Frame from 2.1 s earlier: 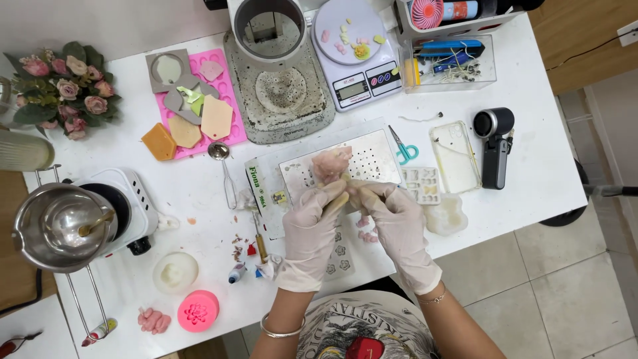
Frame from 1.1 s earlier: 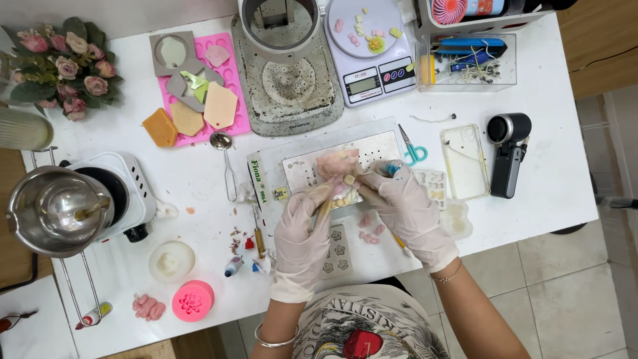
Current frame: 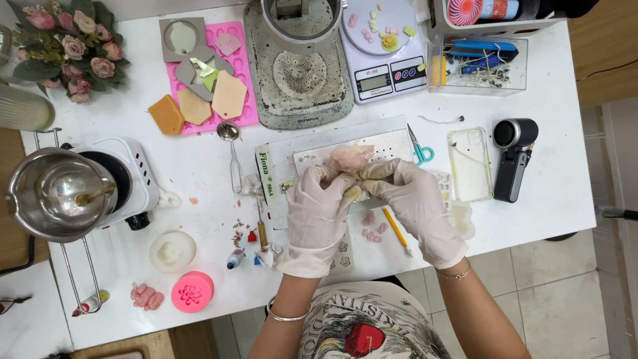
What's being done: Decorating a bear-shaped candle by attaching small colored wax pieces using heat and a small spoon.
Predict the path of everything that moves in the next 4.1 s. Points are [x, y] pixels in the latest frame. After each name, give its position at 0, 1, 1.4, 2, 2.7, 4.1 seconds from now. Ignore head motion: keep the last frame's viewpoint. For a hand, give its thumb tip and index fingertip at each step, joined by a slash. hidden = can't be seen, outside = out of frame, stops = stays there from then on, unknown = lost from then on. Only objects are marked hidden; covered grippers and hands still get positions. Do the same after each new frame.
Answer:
gold long-handled spoon: [96, 194] [96, 194] [96, 194] [96, 194] [96, 194] [65, 212]
left hand: [356, 196]/[351, 181] [353, 196]/[352, 183] [350, 191]/[352, 179] [349, 192]/[352, 176] [340, 193]/[337, 182] [122, 302]/[110, 284]
right hand: [367, 184]/[367, 181] [391, 182]/[387, 169] [363, 194]/[360, 184] [361, 192]/[362, 182] [363, 197]/[366, 174] [86, 204]/[121, 171]

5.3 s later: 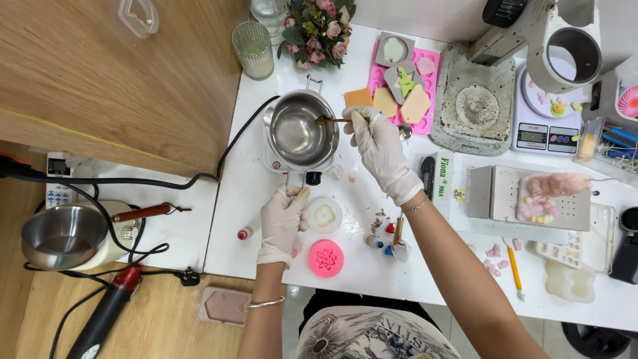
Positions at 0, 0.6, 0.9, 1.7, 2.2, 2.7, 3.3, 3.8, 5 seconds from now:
gold long-handled spoon: [337, 120] [348, 142] [382, 145] outside outside outside outside outside outside
steel melting pot: [301, 131] [300, 132] [301, 133] [370, 136] stops
left hand: [306, 191]/[304, 196] [310, 193]/[309, 196] [312, 196]/[301, 190] [590, 239]/[625, 211] [579, 230]/[607, 206] [578, 231]/[609, 205] [589, 229]/[612, 207] [588, 230]/[612, 208] [600, 266]/[604, 232]
right hand: [353, 116]/[346, 117] [385, 129]/[367, 136] [425, 139]/[402, 142] outside outside outside outside outside outside

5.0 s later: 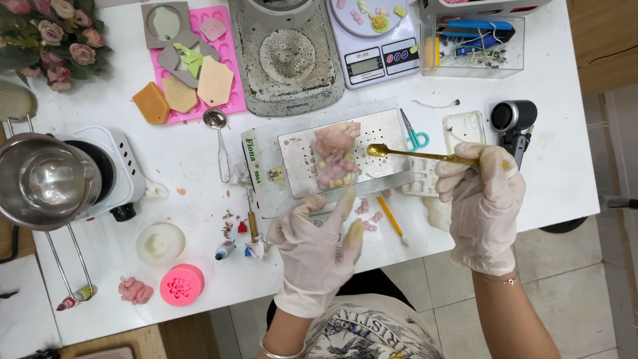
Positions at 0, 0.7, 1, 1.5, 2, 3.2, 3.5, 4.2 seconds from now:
gold long-handled spoon: [434, 157] [409, 147] [407, 147] [405, 148] [405, 141] [388, 195] [391, 197] [387, 202]
left hand: [359, 227]/[349, 190] [374, 207]/[352, 165] [372, 205]/[353, 166] [371, 206]/[353, 166] [369, 206]/[351, 166] [298, 267]/[275, 237] stops
right hand: [498, 151]/[464, 153] [460, 133]/[434, 142] [456, 133]/[431, 141] [450, 137]/[428, 141] [454, 125]/[430, 134] [438, 210]/[417, 202] [441, 211]/[420, 203] [432, 221]/[415, 210]

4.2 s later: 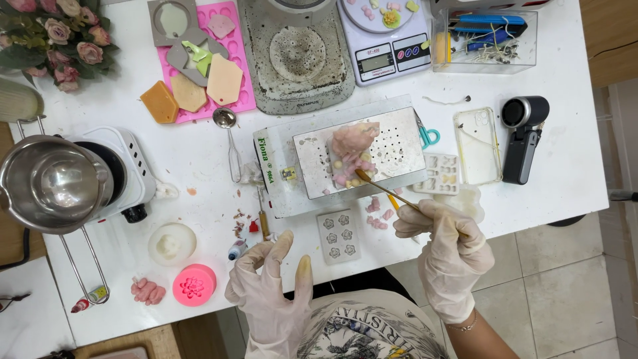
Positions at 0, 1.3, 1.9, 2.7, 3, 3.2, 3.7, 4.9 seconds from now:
gold long-handled spoon: [402, 198] [398, 203] [398, 204] [94, 221] [126, 179] [117, 179] [93, 181] [93, 181]
left hand: [308, 267]/[285, 237] [289, 279]/[271, 249] [290, 283]/[271, 255] [207, 308]/[206, 299] [207, 328]/[190, 309] [173, 323]/[167, 305] [161, 299]/[145, 235] [359, 281]/[357, 272]
right hand: [446, 217]/[428, 206] [427, 228]/[415, 212] [424, 232]/[415, 214] [89, 264]/[88, 245] [91, 200]/[100, 190] [66, 213]/[79, 204] outside [397, 203]/[397, 202]

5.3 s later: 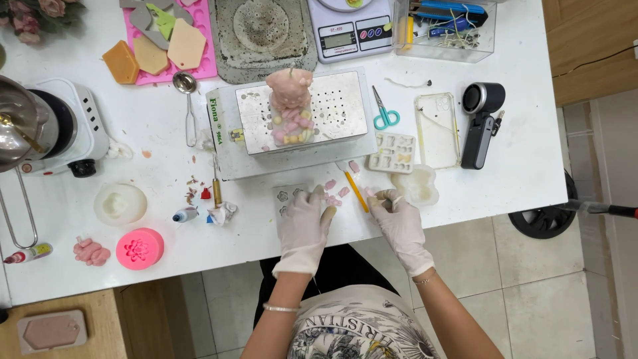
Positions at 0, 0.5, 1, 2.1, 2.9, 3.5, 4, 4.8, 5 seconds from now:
small pink wax piece: [368, 192] [374, 195] [338, 203] hidden hidden [316, 211] [284, 205] [274, 218] [276, 217]
left hand: [332, 210]/[320, 189] [335, 192]/[330, 184] [326, 213]/[317, 186] [299, 205]/[297, 202] [316, 206]/[314, 194] [311, 220]/[315, 201] [272, 217]/[274, 192] [261, 221]/[270, 187] [263, 219]/[273, 184]
right hand: [368, 198]/[376, 201] [377, 203]/[382, 199] [339, 213]/[351, 199] [333, 201]/[337, 189] [336, 208]/[337, 198] [319, 222]/[321, 208] [300, 214]/[298, 198] [285, 211]/[287, 215] [293, 208]/[291, 210]

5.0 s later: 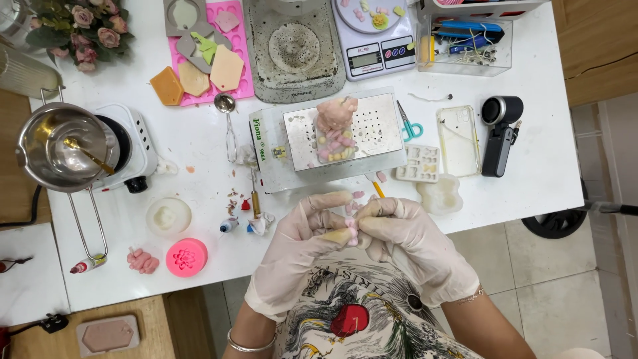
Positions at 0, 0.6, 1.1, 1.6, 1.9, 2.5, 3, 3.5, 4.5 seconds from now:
small pink wax piece: [351, 230] [377, 255] [387, 259] [385, 228] [393, 213] [386, 240] [389, 258] [390, 253] [404, 199]
left hand: [346, 234]/[347, 200] [372, 256]/[378, 231] [388, 266]/[389, 232] [377, 229]/[372, 209] [381, 215]/[377, 198] [380, 243]/[377, 230] [377, 259]/[378, 252] [379, 256]/[380, 251] [376, 214]/[378, 200]
right hand: [364, 221]/[360, 223] [380, 249]/[380, 252] [391, 250]/[387, 252] [394, 224]/[384, 228] [409, 205]/[395, 206] [397, 233]/[388, 240] [397, 254]/[390, 255] [398, 248]/[392, 252] [411, 197]/[407, 202]

